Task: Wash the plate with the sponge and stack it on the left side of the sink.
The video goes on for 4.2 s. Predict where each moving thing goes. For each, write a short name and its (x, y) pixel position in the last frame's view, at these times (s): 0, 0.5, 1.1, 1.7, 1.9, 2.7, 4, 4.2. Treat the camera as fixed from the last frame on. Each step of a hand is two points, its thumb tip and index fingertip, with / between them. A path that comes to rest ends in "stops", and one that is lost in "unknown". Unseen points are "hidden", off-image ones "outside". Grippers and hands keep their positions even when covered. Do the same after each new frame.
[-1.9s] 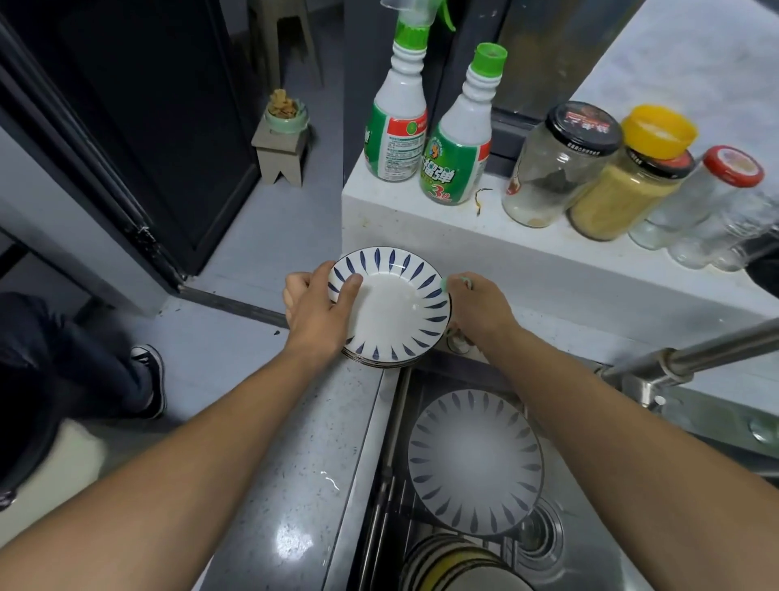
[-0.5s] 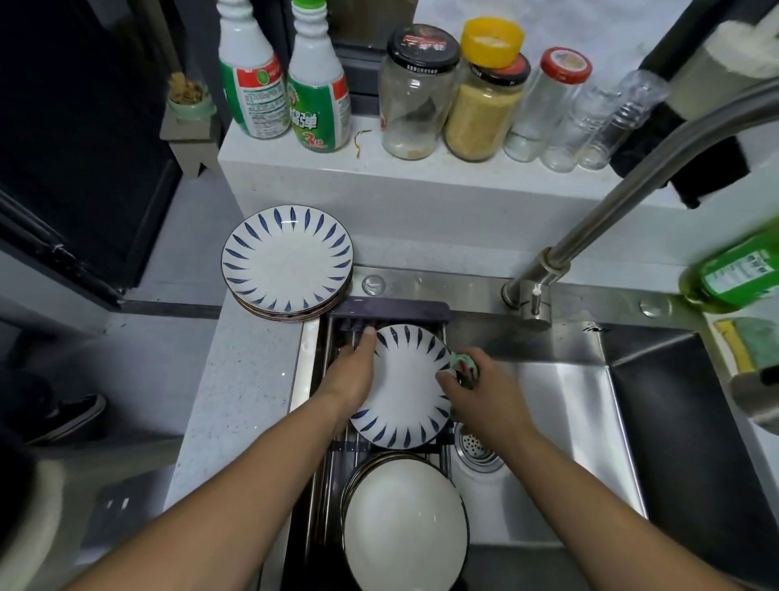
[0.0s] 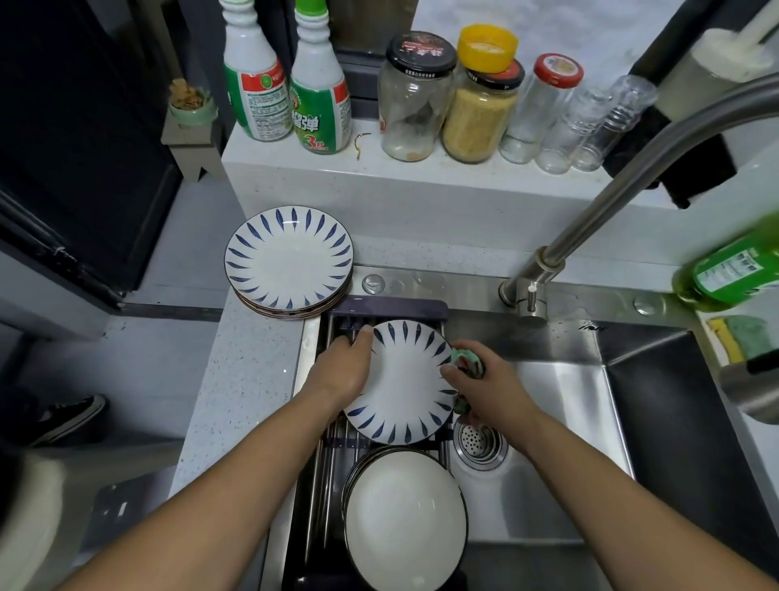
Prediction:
white plate with blue petal rim: (400, 381) (420, 357) (659, 511) outside outside hidden hidden hidden
green and pink sponge cloth: (467, 363) (508, 350) (735, 498) outside outside hidden hidden outside
left hand: (365, 319)/(359, 345) (355, 292)/(368, 313) (538, 383)/(578, 409) outside outside outside outside outside
right hand: (443, 366)/(447, 345) (486, 327)/(477, 324) (734, 465)/(696, 452) outside outside unknown

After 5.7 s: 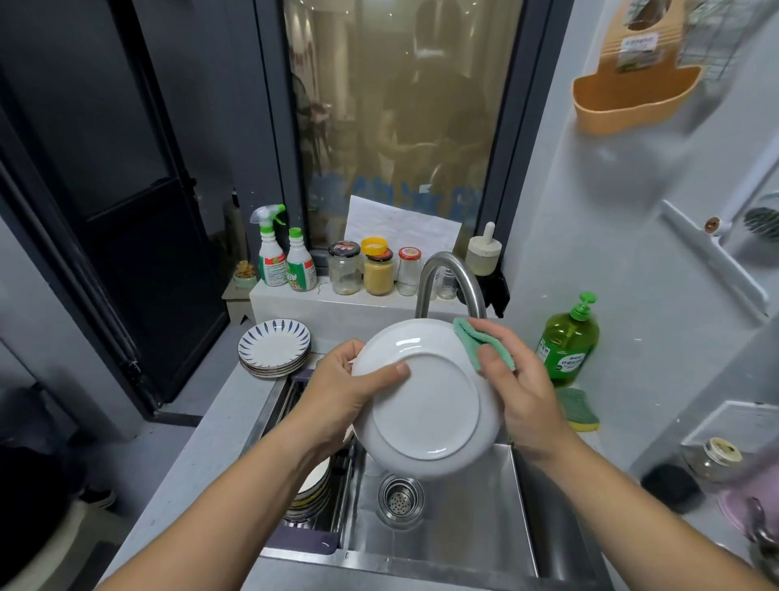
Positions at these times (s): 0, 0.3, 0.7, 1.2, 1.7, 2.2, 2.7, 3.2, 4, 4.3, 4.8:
white plate with blue petal rim: (426, 397) (424, 400) (415, 404) (421, 414) (417, 381) (409, 348) (416, 324) (438, 356) (425, 333) (416, 319) (436, 376)
green and pink sponge cloth: (481, 344) (464, 339) (466, 353) (422, 348) (431, 322) (473, 343) (480, 345) (487, 313) (502, 308) (474, 336) (482, 318)
left hand: (411, 373)/(380, 361) (419, 373)/(385, 362) (411, 380)/(378, 367) (426, 394)/(393, 371) (417, 361)/(384, 352) (383, 335)/(371, 333) (395, 329)/(387, 320) (403, 339)/(395, 333) (401, 325)/(399, 318) (398, 322)/(397, 319) (393, 341)/(410, 334)
right hand: (477, 346)/(464, 324) (459, 351)/(443, 330) (463, 347)/(443, 332) (435, 349)/(410, 318) (449, 342)/(431, 292) (454, 347)/(478, 332) (454, 338)/(480, 322) (465, 324)/(466, 285) (492, 303)/(505, 287) (439, 325)/(477, 314) (449, 346)/(457, 298)

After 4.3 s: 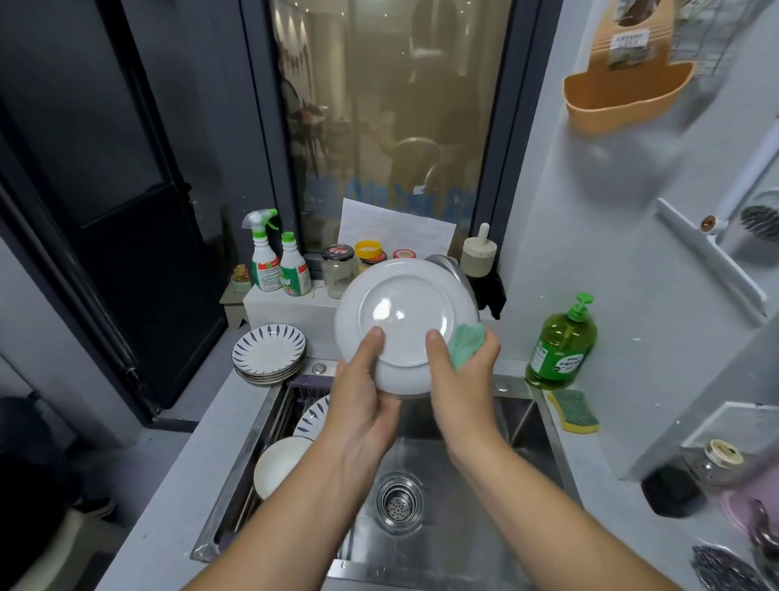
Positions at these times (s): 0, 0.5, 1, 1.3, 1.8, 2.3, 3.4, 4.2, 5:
white plate with blue petal rim: (405, 327) (426, 385) (421, 366) (418, 363) (399, 367) (407, 356) (430, 369) (385, 384) (278, 356)
green and pink sponge cloth: (465, 344) (471, 326) (399, 357) (394, 366) (464, 339) (480, 343) (503, 354) (445, 381) (312, 334)
left hand: (386, 330)/(387, 326) (381, 350)/(399, 342) (380, 343)/(396, 334) (375, 338)/(391, 330) (356, 340)/(372, 332) (373, 359)/(382, 341) (398, 348)/(401, 342) (324, 353)/(356, 383) (239, 321)/(253, 332)
right hand: (428, 332)/(467, 320) (437, 355)/(446, 305) (394, 400)/(386, 341) (380, 421)/(376, 357) (469, 334)/(473, 306) (463, 329)/(455, 326) (477, 338)/(464, 335) (424, 375)/(423, 355) (310, 333)/(306, 334)

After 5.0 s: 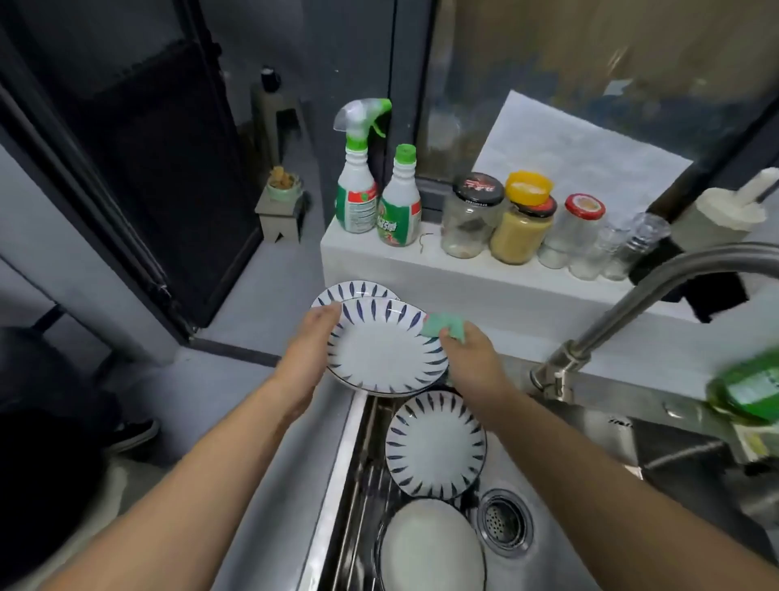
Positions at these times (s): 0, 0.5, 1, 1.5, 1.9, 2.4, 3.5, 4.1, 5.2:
white plate with blue petal rim: (385, 347) (356, 323) (358, 325) (363, 323) (356, 320) stops
white plate with blue petal rim: (435, 445) (435, 445) (435, 445) (435, 445) (435, 445) (435, 447) (488, 424) (648, 540) outside
green and pink sponge cloth: (444, 327) (401, 311) (392, 311) (419, 309) (468, 345) (492, 423) (576, 434) outside outside
left hand: (341, 303)/(352, 312) (319, 284)/(323, 295) (323, 289)/(318, 290) (317, 291)/(320, 294) (322, 306)/(305, 305) (412, 388)/(401, 414) (447, 374)/(465, 383) (704, 505)/(663, 464) outside
right hand: (444, 327)/(433, 325) (398, 306)/(396, 307) (393, 309)/(389, 317) (424, 305)/(415, 303) (479, 336)/(465, 330) (496, 419)/(482, 410) (581, 424)/(561, 415) outside outside

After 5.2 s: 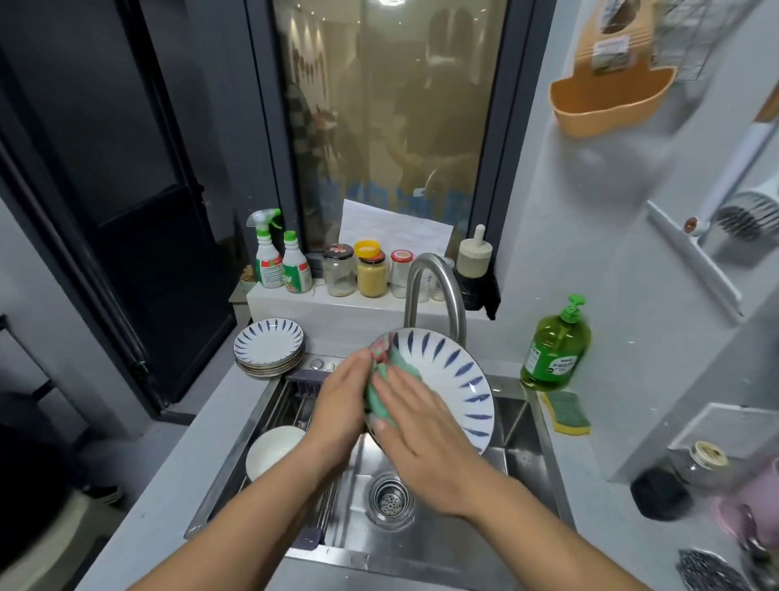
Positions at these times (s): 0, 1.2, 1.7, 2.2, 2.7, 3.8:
white plate with blue petal rim: (436, 390) (384, 347) (401, 375) (413, 393) (417, 410) (398, 332)
green and pink sponge cloth: (387, 378) (397, 378) (422, 406) (443, 366) (485, 345) (457, 317)
left hand: (368, 359)/(391, 368) (332, 318)/(353, 326) (359, 354)/(379, 353) (371, 352)/(392, 390) (402, 403)/(395, 382) (384, 321)/(378, 309)
right hand: (373, 413)/(370, 368) (410, 400)/(396, 385) (402, 424)/(398, 399) (426, 378)/(426, 362) (470, 349)/(469, 330) (453, 324)/(461, 276)

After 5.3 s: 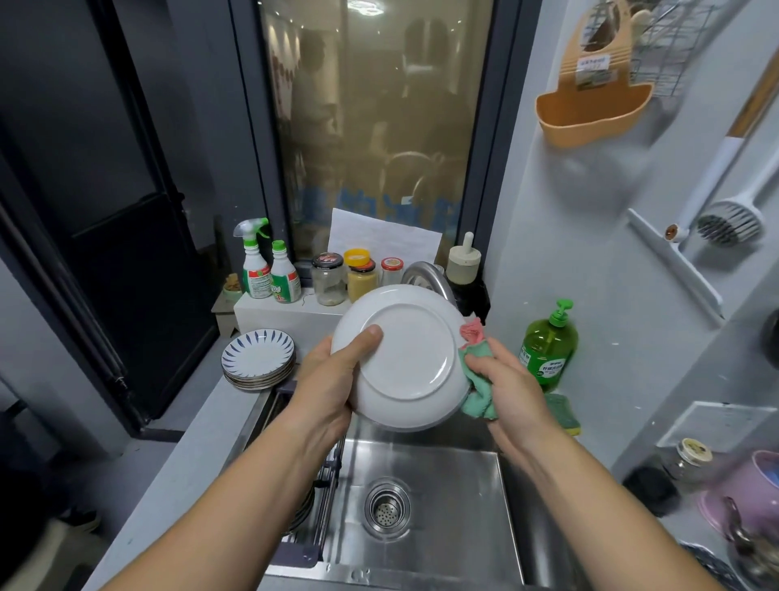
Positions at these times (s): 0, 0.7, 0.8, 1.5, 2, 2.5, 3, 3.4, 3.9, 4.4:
white plate with blue petal rim: (402, 357) (409, 368) (408, 370) (417, 370) (404, 359) (402, 364) (413, 412) (368, 383) (294, 352) (265, 342)
green and pink sponge cloth: (476, 369) (404, 376) (417, 370) (398, 354) (448, 327) (463, 356) (456, 362) (420, 387) (345, 383) (306, 340)
left hand: (377, 332)/(372, 328) (367, 336)/(380, 345) (362, 334)/(382, 345) (375, 330)/(387, 343) (361, 325)/(374, 333) (388, 363)/(390, 355) (399, 375)/(384, 372) (333, 371)/(333, 365) (271, 355)/(266, 336) (227, 320)/(251, 327)
right hand: (463, 356)/(452, 335) (421, 396)/(412, 352) (428, 388)/(417, 356) (381, 393)/(390, 342) (450, 331)/(456, 291) (432, 357)/(457, 340) (436, 376)/(439, 336) (402, 382)/(416, 366) (349, 352)/(330, 368) (296, 331)/(295, 331)

